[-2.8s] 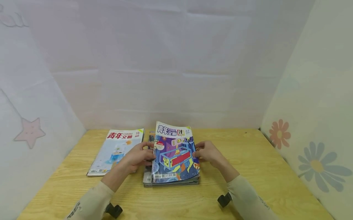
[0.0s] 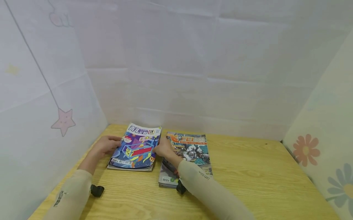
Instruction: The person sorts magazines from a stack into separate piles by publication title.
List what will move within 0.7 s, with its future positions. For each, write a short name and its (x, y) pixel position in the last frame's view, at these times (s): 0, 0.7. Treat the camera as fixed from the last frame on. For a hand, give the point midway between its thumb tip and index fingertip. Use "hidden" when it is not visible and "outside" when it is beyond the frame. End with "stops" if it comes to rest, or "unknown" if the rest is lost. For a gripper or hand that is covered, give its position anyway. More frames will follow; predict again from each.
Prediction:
left hand: (117, 142) (123, 136)
right hand: (150, 148) (158, 144)

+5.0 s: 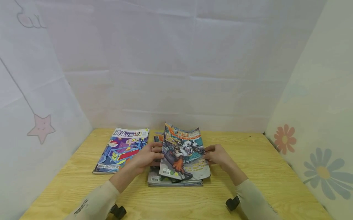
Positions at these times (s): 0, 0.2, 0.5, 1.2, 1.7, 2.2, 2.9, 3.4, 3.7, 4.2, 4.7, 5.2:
comic magazine with orange title: (184, 153) (192, 151) (208, 152) (223, 153) stops
left hand: (158, 149) (166, 149) (182, 151) (200, 153) (199, 151) (191, 145) (157, 148) (148, 152) (147, 155) (147, 158) (148, 156) (148, 155)
right hand: (200, 153) (208, 150) (223, 150) (239, 152) (240, 154) (233, 152) (204, 154) (196, 155) (195, 158) stops

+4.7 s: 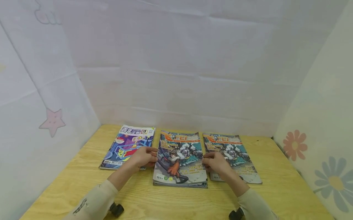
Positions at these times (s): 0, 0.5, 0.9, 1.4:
comic magazine with orange title: (180, 157) (179, 156) (181, 156) (200, 152)
left hand: (153, 155) (154, 153) (156, 151) (175, 145)
right hand: (198, 158) (198, 159) (199, 156) (217, 151)

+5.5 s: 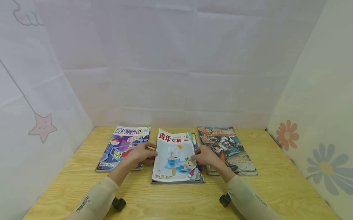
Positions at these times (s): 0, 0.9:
white magazine with red title and torn corner: (175, 156) (173, 147)
left hand: (152, 151) (150, 142)
right hand: (190, 159) (189, 147)

